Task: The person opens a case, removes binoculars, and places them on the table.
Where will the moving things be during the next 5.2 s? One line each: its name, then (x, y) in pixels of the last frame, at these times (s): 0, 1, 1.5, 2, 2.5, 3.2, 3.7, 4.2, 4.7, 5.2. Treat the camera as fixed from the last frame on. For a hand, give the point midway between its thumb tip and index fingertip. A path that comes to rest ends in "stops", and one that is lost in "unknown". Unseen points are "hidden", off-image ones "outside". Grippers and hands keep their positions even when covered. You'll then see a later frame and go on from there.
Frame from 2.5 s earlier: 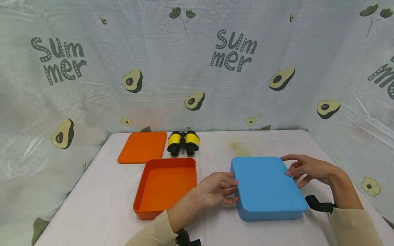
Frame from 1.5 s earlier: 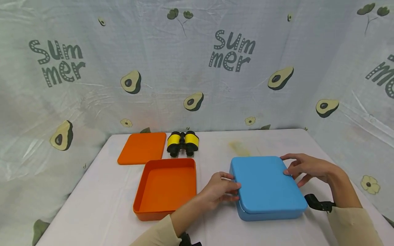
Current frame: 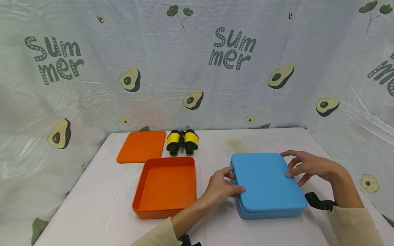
blue square lid: (268, 180) (268, 175) (263, 170) (261, 167) (257, 164) (252, 159) (250, 157) (249, 156) (247, 152) (245, 148)
left hand: (236, 177) (235, 172) (231, 166) (228, 163) (225, 161) (223, 160) (221, 158) (219, 156) (217, 152) (217, 148)
right hand: (280, 165) (281, 159) (278, 156) (277, 154) (274, 154) (270, 153) (267, 152) (266, 151) (264, 148) (263, 145)

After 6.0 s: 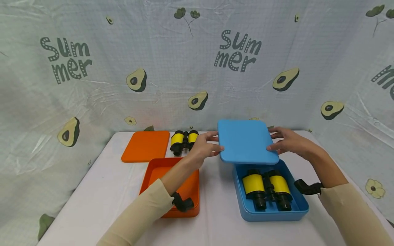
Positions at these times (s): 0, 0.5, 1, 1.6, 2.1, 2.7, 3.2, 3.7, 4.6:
blue square lid: (247, 141) (245, 136) (241, 134) (238, 137) (238, 139) (236, 142) stops
right hand: (264, 139) (261, 134) (255, 132) (252, 134) (251, 136) (250, 141) (250, 141) (247, 143) (247, 139)

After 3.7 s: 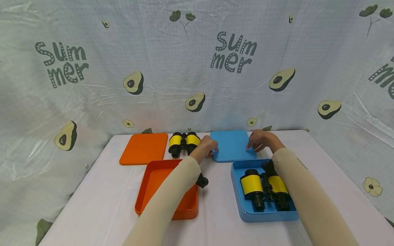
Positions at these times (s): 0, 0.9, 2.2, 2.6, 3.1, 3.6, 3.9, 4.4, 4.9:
yellow and black binoculars: (265, 189) (265, 189) (265, 189) (265, 189) (265, 189) (266, 187) (265, 186) (265, 180) (263, 170)
left hand: (211, 145) (212, 139) (235, 154) (245, 167) (249, 170) (252, 173) (250, 171) (247, 163) (245, 159)
right hand: (245, 144) (245, 139) (259, 150) (260, 161) (261, 163) (260, 167) (257, 169) (255, 164) (259, 156)

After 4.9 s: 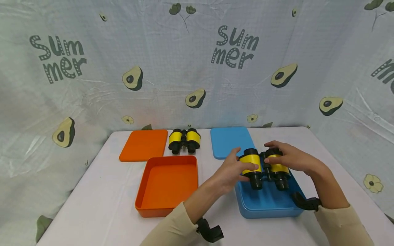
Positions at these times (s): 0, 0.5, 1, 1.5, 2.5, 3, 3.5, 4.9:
yellow and black binoculars: (264, 167) (261, 157) (255, 149) (254, 148) (253, 137) (256, 128) (263, 125) (275, 140)
left hand: (246, 156) (243, 156) (236, 149) (234, 147) (234, 136) (238, 127) (247, 125) (263, 138)
right hand: (260, 153) (264, 141) (265, 138) (264, 139) (264, 130) (266, 121) (274, 121) (285, 138)

